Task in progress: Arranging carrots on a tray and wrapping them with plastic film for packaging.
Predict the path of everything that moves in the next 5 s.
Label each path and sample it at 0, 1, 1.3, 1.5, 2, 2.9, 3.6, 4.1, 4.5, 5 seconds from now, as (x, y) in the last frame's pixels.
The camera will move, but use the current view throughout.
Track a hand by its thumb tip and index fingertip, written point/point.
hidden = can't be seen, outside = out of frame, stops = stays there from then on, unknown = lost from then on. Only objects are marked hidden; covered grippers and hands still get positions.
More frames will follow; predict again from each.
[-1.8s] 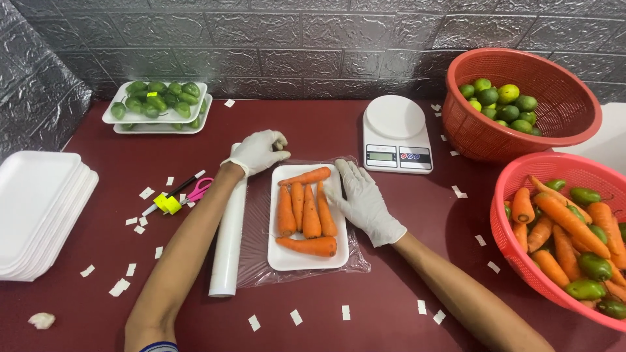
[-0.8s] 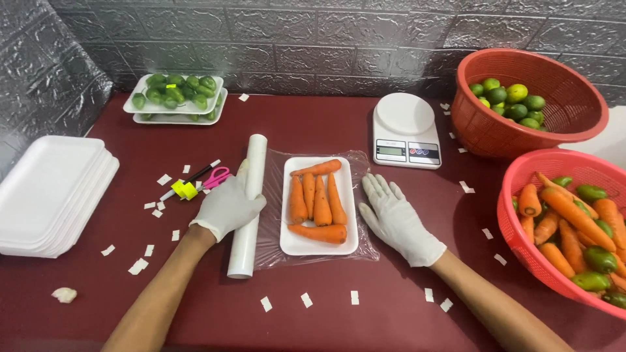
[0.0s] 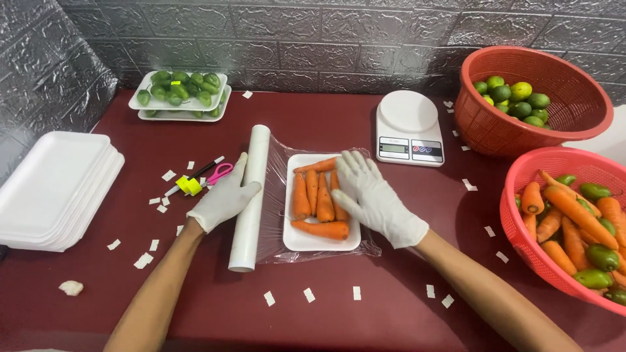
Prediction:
left hand: (258, 188)/(244, 156) (275, 189)/(277, 165) (285, 166)/(280, 166) (289, 168)/(279, 174) (293, 174)/(284, 178) (295, 180)/(290, 185) (294, 181)/(290, 184) stops
right hand: (334, 196)/(336, 159) (358, 186)/(360, 184) (356, 185)/(358, 191) (355, 186)/(359, 194) (353, 185)/(361, 197) (358, 184)/(367, 196) (364, 175)/(366, 188) (373, 211)/(369, 191) (369, 216)/(368, 191) (369, 221)/(368, 192)

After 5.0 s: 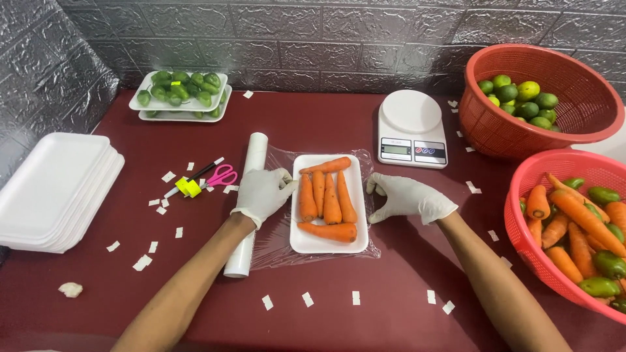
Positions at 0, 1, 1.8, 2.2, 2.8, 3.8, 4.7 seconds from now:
right hand: (369, 224)/(368, 194) (369, 230)/(367, 194) (366, 235)/(367, 194) (372, 237)/(369, 193) (366, 231)/(367, 194) (370, 227)/(368, 193) (375, 226)/(371, 195)

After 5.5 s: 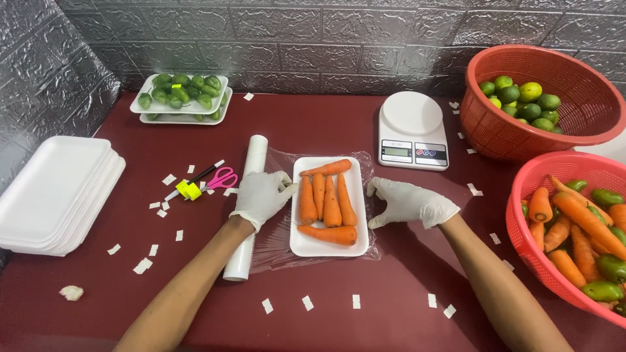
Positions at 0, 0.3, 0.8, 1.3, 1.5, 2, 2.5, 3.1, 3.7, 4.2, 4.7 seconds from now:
roll of plastic cling film: (247, 208) (247, 208) (251, 208) (246, 203) (248, 202) (262, 194) (270, 194) (255, 189) (272, 184) (335, 199) (344, 201)
left hand: (296, 189)/(288, 189) (297, 189)/(288, 189) (275, 187)/(244, 152) (267, 188)/(242, 160) (270, 184)/(244, 156) (291, 171)/(266, 148) (292, 167)/(271, 148) (272, 157)/(272, 147) (276, 153)/(281, 140) (350, 173)/(343, 158) (334, 185)/(335, 176)
right hand: (366, 230)/(369, 197) (372, 232)/(369, 197) (365, 206)/(372, 199) (368, 195)/(371, 196) (367, 176)/(366, 179) (325, 206)/(318, 174) (325, 216)/(315, 180) (326, 218)/(316, 182) (325, 218)/(316, 182) (334, 199)/(326, 171) (332, 180)/(349, 160)

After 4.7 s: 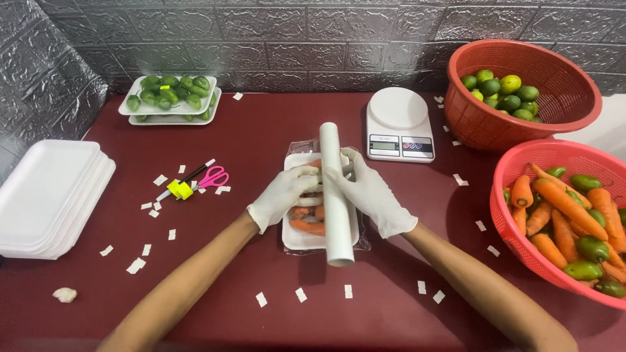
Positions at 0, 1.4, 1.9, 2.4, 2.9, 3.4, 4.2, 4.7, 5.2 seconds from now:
roll of plastic cling film: (335, 194) (362, 190) (368, 196) (368, 197) (368, 198) (366, 196) stops
left hand: (324, 179)/(325, 171) (295, 154)/(295, 145) (295, 155)/(295, 144) (284, 139)/(277, 136) (293, 179)/(284, 174) (284, 187)/(279, 179) (288, 187)/(280, 180) (314, 132)/(319, 121) (340, 149)/(342, 143)
right hand: (322, 173)/(338, 154) (336, 177)/(348, 149) (350, 188)/(358, 161) (352, 186)/(362, 161) (355, 186)/(361, 164) (345, 190)/(352, 161) (347, 179)/(370, 156) (351, 178)/(370, 154) (351, 176)/(370, 154)

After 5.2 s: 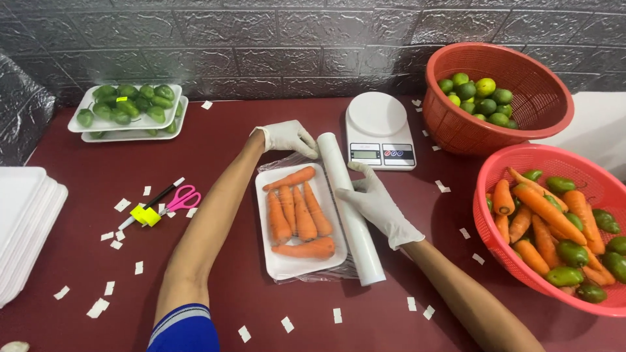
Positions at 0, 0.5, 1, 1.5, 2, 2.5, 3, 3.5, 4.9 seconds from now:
left hand: (317, 160)/(319, 153) (320, 165)/(320, 157) (319, 165)/(318, 154) (285, 139)/(287, 120) (266, 208)/(263, 220) (257, 211)/(256, 223) stops
right hand: (330, 192)/(348, 166) (331, 192)/(349, 166) (332, 192)/(350, 165) (329, 192)/(349, 165) (328, 193)/(348, 167) (320, 194)/(343, 164) (317, 197)/(339, 166) (323, 190)/(337, 162) (323, 192)/(336, 160)

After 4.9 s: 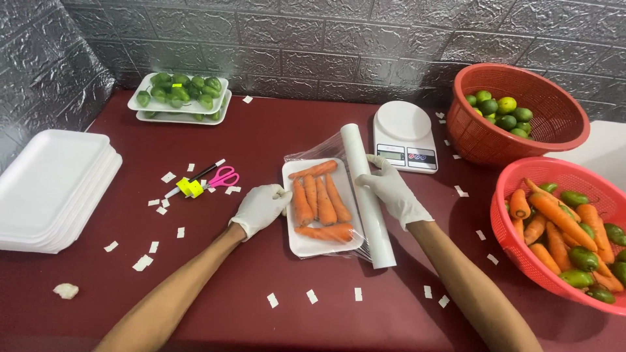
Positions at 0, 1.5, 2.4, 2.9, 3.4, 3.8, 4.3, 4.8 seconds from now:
roll of plastic cling film: (367, 196) (370, 201) (380, 198) (385, 199) (383, 199) stops
left hand: (293, 196)/(288, 208) (294, 197)/(289, 208) (292, 196)/(289, 206) (292, 197)/(289, 206) (291, 198)/(287, 209) (291, 197)/(287, 208) (280, 180)/(276, 182) (291, 196)/(281, 180)
right hand: (354, 184)/(367, 158) (354, 181)/(367, 158) (355, 186)/(373, 154) (365, 168)/(372, 160) (368, 178)/(356, 165) (367, 188)/(346, 178) (358, 188)/(347, 173) (370, 205)/(365, 183)

